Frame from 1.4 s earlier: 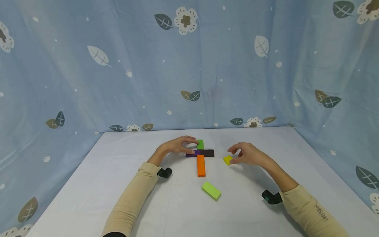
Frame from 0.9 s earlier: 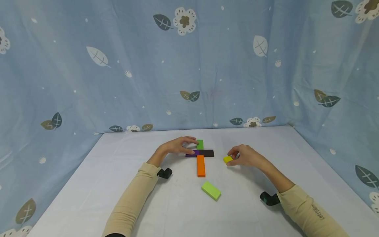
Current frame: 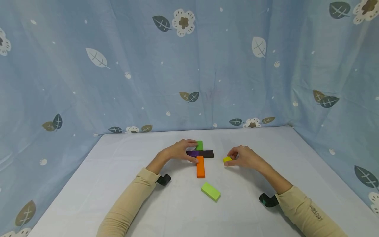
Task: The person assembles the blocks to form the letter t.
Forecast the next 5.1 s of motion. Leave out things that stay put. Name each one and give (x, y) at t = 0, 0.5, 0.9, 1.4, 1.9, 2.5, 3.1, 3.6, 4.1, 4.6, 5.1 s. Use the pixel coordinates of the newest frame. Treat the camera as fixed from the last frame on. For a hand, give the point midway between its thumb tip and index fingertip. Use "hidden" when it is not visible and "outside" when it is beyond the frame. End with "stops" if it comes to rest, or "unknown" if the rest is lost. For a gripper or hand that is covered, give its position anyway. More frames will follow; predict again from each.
small yellow block: (227, 161) (227, 161) (228, 162) (226, 162) (220, 166) (212, 176) (209, 179) (206, 182) stops
right hand: (227, 162) (226, 163) (227, 164) (227, 163) (222, 168) (213, 178) (210, 183) (208, 186) stops

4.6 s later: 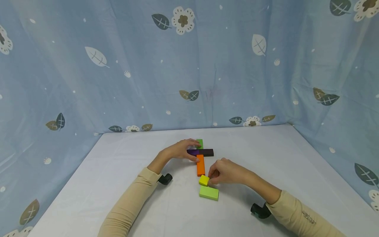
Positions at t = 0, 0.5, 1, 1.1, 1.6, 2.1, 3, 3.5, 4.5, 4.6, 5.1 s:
lime green rectangular block: (209, 193) (209, 193) (209, 193) (209, 193) (209, 193) (209, 193) (210, 192) (216, 182) (221, 176) stops
right hand: (208, 185) (208, 184) (212, 185) (212, 186) (211, 196) (212, 198) (214, 196) (219, 186) (225, 179) stops

